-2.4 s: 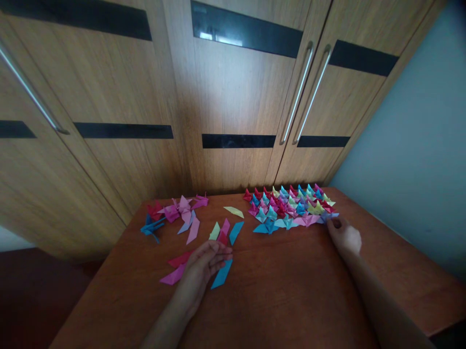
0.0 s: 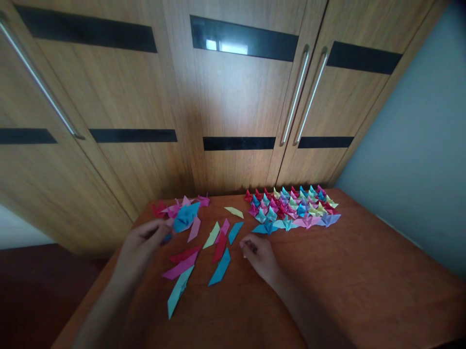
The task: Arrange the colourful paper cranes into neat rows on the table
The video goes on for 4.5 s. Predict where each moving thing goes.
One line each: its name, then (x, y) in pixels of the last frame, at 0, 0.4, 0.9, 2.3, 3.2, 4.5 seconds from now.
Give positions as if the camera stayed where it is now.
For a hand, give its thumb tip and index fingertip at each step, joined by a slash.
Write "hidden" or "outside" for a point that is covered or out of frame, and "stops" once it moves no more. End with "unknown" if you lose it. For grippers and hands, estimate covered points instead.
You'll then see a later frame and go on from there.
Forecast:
blue paper crane: (185, 217) (231, 247) (235, 246) (232, 252) (230, 250) (233, 255)
left hand: (175, 223)/(173, 237) (221, 237)/(221, 252) (216, 233)/(223, 238) (222, 238)/(225, 235) (229, 247)/(227, 249) (231, 251)/(231, 253)
right hand: (243, 244)/(241, 249) (251, 236)/(242, 237) (245, 241)/(244, 240) (241, 250)/(240, 253) (241, 252)/(240, 248) (238, 254)/(237, 257)

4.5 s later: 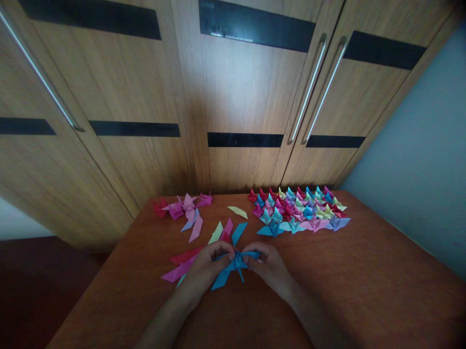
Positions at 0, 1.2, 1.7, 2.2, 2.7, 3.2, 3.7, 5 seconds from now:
blue paper crane: (238, 260) (241, 262) (243, 252) (242, 256) (243, 251) (244, 257) (240, 255) (235, 245)
left hand: (236, 254)/(235, 256) (235, 256)/(229, 262) (242, 259)/(240, 260) (241, 264)/(241, 265) (237, 254)/(237, 256) (235, 256)/(239, 257) (235, 254)/(234, 255) (226, 244)/(224, 249)
right hand: (243, 258)/(241, 260) (247, 258)/(245, 258) (251, 249)/(249, 248) (249, 252)/(248, 251) (252, 249)/(249, 249) (249, 252)/(247, 250) (251, 251)/(243, 251) (261, 236)/(256, 237)

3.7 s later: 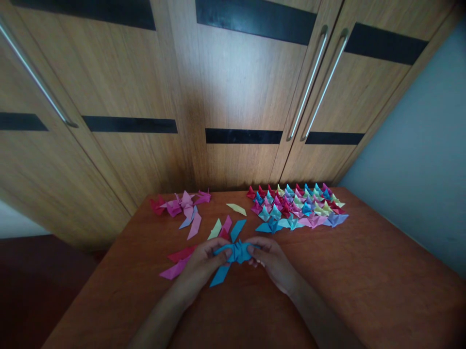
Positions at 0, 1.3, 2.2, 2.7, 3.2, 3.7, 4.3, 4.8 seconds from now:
blue paper crane: (239, 252) (233, 242) (240, 240) (248, 238) (310, 227) (353, 219) stops
left hand: (234, 250)/(233, 252) (225, 241)/(222, 246) (232, 246)/(234, 251) (226, 239)/(232, 248) (228, 239)/(235, 247) (228, 238)/(233, 240) stops
right hand: (249, 248)/(242, 248) (260, 233)/(254, 234) (250, 247)/(249, 252) (259, 242)/(258, 246) unknown

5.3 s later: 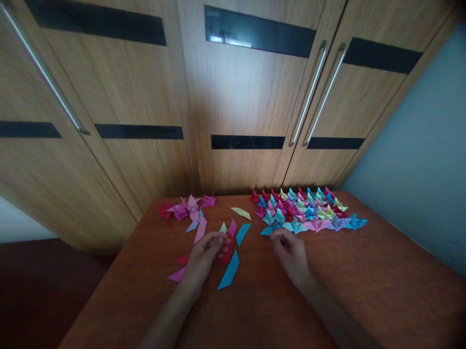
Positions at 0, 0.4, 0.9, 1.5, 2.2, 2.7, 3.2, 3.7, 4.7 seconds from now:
magenta paper crane: (180, 210) (180, 210) (179, 209) (213, 218) (240, 244) (237, 250) stops
left hand: (225, 237)/(227, 239) (194, 226)/(191, 218) (189, 221)/(186, 213) (212, 232)/(213, 228) (232, 246)/(232, 242) (231, 255)/(236, 254) (235, 254)/(239, 261) (235, 251)/(236, 256) (234, 247)/(233, 252)
right hand: (273, 237)/(273, 243) (243, 246)/(242, 253) (244, 247)/(242, 254) (245, 244)/(242, 251) (246, 245)/(243, 249) (244, 248)/(243, 252) (242, 252)/(240, 249) (249, 244)/(248, 252) (249, 244)/(246, 249)

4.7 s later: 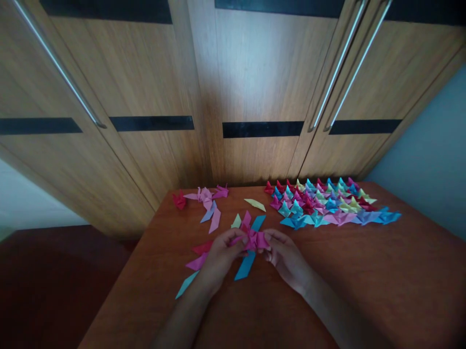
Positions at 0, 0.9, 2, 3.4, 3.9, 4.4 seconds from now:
magenta paper crane: (253, 239) (256, 236) (261, 235) (346, 220) (399, 229) (392, 225)
right hand: (265, 236)/(262, 241) (269, 232)/(266, 235) (275, 226)/(274, 232) (350, 235)/(349, 233) (402, 238)/(407, 242) (395, 230)/(400, 234)

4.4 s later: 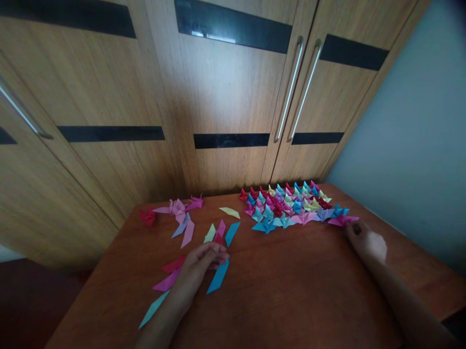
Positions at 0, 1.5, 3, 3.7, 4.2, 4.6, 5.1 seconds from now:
light pink paper crane: (179, 211) (179, 211) (177, 213) (183, 215) (221, 240) (227, 258) (228, 261)
left hand: (219, 244)/(225, 251) (220, 246)/(225, 251) (179, 226)/(177, 221) (184, 225)/(186, 223) (206, 242)/(204, 252) (224, 259)/(224, 252) (226, 263)/(227, 266)
right hand: (347, 225)/(351, 228) (348, 225)/(352, 224) (237, 252)/(234, 256) (237, 251)/(235, 256) (248, 238)/(238, 244) (240, 249)/(237, 246) (239, 256)/(236, 253)

